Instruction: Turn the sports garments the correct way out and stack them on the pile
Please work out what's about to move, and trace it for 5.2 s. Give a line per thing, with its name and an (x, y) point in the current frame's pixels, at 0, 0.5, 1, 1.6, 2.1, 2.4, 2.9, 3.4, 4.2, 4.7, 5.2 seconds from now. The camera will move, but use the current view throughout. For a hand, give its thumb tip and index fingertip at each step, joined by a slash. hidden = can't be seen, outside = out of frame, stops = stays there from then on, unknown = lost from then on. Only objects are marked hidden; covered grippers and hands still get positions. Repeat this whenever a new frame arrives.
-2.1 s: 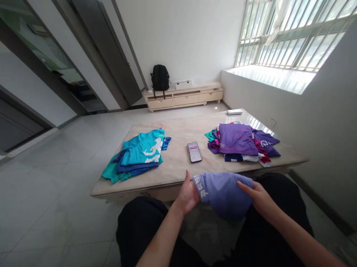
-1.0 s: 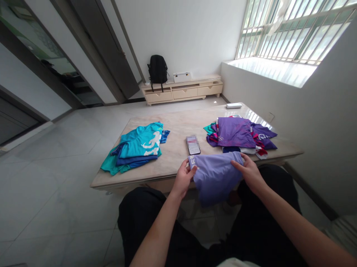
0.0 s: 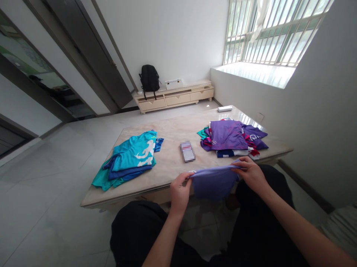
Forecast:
lavender shirt with white lettering: (215, 182) (224, 152) (232, 97) (232, 133) stops
turquoise shirt with white print: (136, 151) (136, 151) (136, 151) (136, 151) (136, 151) (133, 149) (187, 177) (210, 201) (195, 184) (198, 182) (197, 185)
left hand: (192, 177)/(195, 174) (206, 116)/(203, 116) (218, 113)/(219, 111) (218, 154)/(223, 154) (147, 161)/(144, 157) (144, 160)/(144, 162) (187, 173)/(187, 176) (190, 185)/(192, 182) (187, 176)/(187, 179) (195, 189)/(195, 186) (194, 190)/(192, 186)
right hand: (231, 167)/(230, 165) (238, 117)/(239, 116) (250, 106)/(246, 105) (247, 147)/(244, 147) (242, 155)/(240, 156) (239, 156)/(238, 156) unknown

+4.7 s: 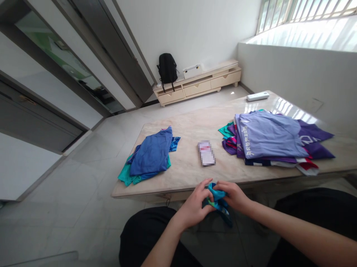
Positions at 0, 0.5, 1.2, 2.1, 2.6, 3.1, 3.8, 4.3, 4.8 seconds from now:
turquoise shirt with white print: (218, 201) (218, 204) (220, 198) (214, 197) (214, 194) (217, 192) (231, 210) (228, 213) (222, 198)
left hand: (214, 209)/(214, 205) (213, 208)/(211, 202) (197, 197)/(192, 197) (186, 184)/(190, 181) (182, 182)/(187, 181) (188, 184)/(188, 182) (226, 194)/(219, 189) (227, 196)/(215, 188) (218, 191)/(218, 183)
right hand: (219, 194)/(214, 196) (218, 195)/(215, 195) (233, 180)/(229, 176) (231, 174)/(231, 174) (230, 170)/(230, 169) (235, 175)/(234, 174) (227, 195)/(225, 190) (228, 202)/(221, 196) (220, 187)/(222, 186)

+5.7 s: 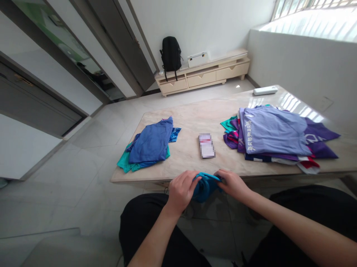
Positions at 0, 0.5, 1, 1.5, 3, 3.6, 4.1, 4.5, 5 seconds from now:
turquoise shirt with white print: (205, 186) (204, 184) (204, 187) (204, 189) (193, 188) (187, 185) (175, 188) (175, 194) (180, 195)
left hand: (198, 179)/(200, 174) (191, 176)/(193, 171) (196, 177)/(199, 172) (203, 179)/(204, 175) (173, 170)/(173, 167) (167, 174)/(168, 170) (137, 175)/(137, 172) (139, 178)/(141, 174) (162, 182)/(164, 178)
right hand: (219, 182)/(214, 179) (223, 170)/(219, 167) (215, 185)/(210, 178) (210, 187)/(207, 184) (219, 193)/(212, 188) (212, 184)/(208, 185) (216, 184)/(212, 178) (217, 217)/(209, 211) (218, 201)/(210, 198)

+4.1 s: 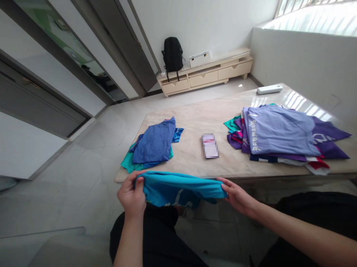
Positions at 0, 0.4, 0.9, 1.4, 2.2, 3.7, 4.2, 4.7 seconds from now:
turquoise shirt with white print: (180, 189) (180, 195) (185, 196) (199, 198) (200, 191) (193, 180) (196, 187) (211, 209)
left hand: (141, 175)/(141, 173) (144, 179)/(145, 175) (166, 183)/(168, 179) (194, 187)/(197, 185) (179, 175)/(181, 173) (172, 168)/(172, 165) (190, 169)/(190, 167) (214, 189)/(217, 181)
right hand: (221, 185)/(216, 178) (222, 219)/(214, 212) (222, 202)/(214, 200) (208, 203)/(204, 184) (228, 187)/(222, 184) (226, 178)/(227, 180) (208, 204)/(213, 205) (215, 183)/(212, 181)

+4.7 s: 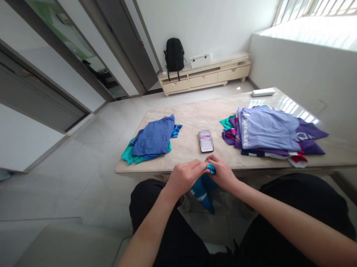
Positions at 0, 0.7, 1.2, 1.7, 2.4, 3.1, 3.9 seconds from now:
turquoise shirt with white print: (203, 190) (201, 169) (199, 175) (186, 188) (195, 184) (201, 193) (198, 208)
left hand: (206, 172)/(209, 165) (181, 156)/(183, 142) (179, 161)/(183, 143) (187, 156)/(187, 137) (166, 170)/(169, 157) (164, 182)/(165, 172) (162, 201)/(168, 186)
right hand: (208, 170)/(206, 169) (246, 151)/(239, 145) (256, 169)/(246, 165) (193, 215)/(201, 203) (252, 182)/(251, 180) (266, 194)/(261, 189) (261, 215)/(255, 209)

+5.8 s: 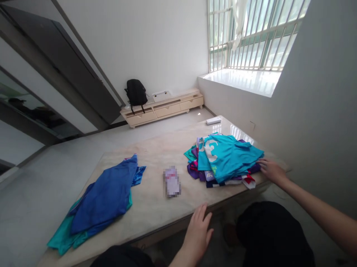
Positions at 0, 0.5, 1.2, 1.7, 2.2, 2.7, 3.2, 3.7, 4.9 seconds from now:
dark blue shirt: (107, 196) (99, 200) (96, 207) outside outside outside outside outside (172, 266)
left hand: (212, 233)/(213, 215) (120, 206)/(118, 203) (135, 217)/(136, 220) (169, 251)/(175, 243) outside (176, 256)/(178, 236) (174, 252)/(173, 251) (174, 249)/(173, 251) (172, 254)/(169, 256)
right hand: (260, 165)/(255, 164) (202, 192)/(198, 191) (171, 223)/(161, 241) unknown

